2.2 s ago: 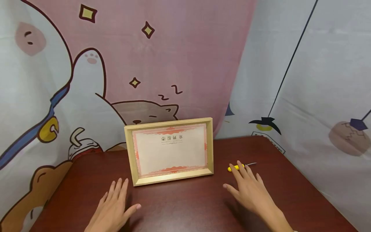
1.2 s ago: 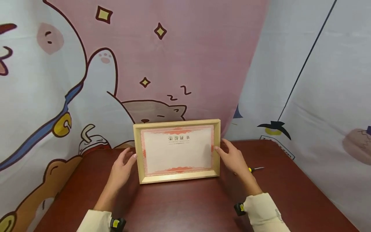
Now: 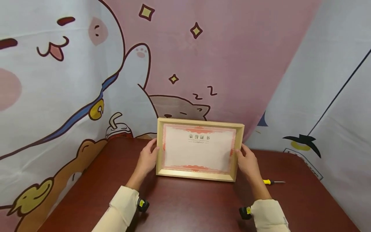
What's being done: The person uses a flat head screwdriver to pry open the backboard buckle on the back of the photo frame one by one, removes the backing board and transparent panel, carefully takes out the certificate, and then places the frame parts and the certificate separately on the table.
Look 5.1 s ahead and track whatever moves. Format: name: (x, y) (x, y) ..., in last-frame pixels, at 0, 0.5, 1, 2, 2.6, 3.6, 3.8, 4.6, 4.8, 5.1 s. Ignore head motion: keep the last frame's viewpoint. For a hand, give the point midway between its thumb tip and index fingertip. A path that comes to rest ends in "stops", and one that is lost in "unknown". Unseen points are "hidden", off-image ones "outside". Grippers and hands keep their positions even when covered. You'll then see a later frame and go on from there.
wooden photo frame with certificate: (198, 150) (198, 151) (198, 151) (199, 156) (201, 161) (202, 169) (203, 169) (200, 170) stops
left hand: (161, 142) (161, 143) (162, 145) (163, 154) (166, 158) (161, 156) (160, 157) (160, 162) (161, 164) (164, 171)
right hand: (242, 146) (244, 147) (244, 147) (243, 154) (242, 161) (255, 165) (256, 168) (251, 174) (250, 175) (244, 179)

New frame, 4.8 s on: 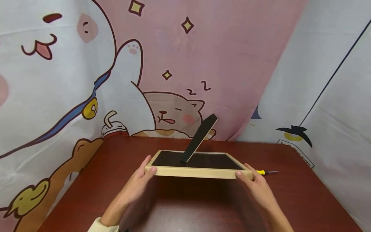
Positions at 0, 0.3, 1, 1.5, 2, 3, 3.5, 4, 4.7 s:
wooden photo frame with certificate: (196, 164) (195, 164) (193, 166) (192, 168) (192, 168) (192, 168) (193, 170) (194, 172) (192, 173)
left hand: (157, 161) (161, 167) (164, 177) (164, 181) (163, 184) (163, 184) (162, 180) (160, 177) (178, 179)
right hand: (246, 168) (240, 172) (235, 180) (234, 184) (234, 185) (233, 186) (232, 196) (228, 206) (232, 174)

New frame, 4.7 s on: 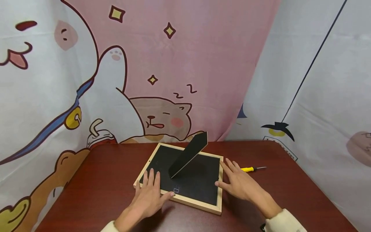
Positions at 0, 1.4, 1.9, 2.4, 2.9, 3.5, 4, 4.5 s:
left hand: (169, 183) (179, 186) (172, 184) unknown
right hand: (222, 173) (216, 170) (218, 181) (219, 188) (219, 194) (219, 187) (213, 176) (212, 176)

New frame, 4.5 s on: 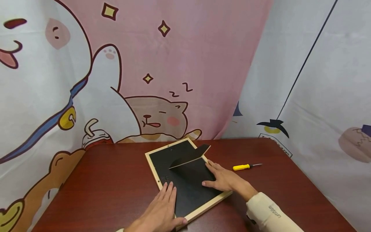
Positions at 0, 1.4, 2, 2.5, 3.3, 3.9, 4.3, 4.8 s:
left hand: (186, 205) (181, 208) (173, 206) unknown
right hand: (208, 174) (210, 180) (208, 186) (207, 188) (207, 183) (198, 150) (199, 155) (205, 168)

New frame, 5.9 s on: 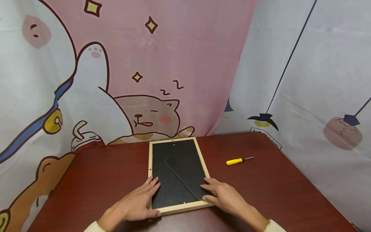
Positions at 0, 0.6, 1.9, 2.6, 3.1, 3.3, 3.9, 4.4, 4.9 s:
yellow-handled flat head screwdriver: (239, 160) (239, 160) (239, 160) (239, 160) (239, 162) (231, 160) (246, 155) (235, 160) (214, 156)
right hand: (206, 193) (206, 193) (224, 168) (234, 162) (233, 164) (234, 160) (256, 144) (243, 148) (221, 145)

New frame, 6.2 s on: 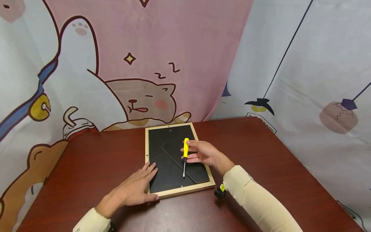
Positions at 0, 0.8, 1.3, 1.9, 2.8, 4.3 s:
yellow-handled flat head screwdriver: (185, 157) (181, 161) stops
right hand: (189, 143) (184, 148) (183, 151) (181, 152) stops

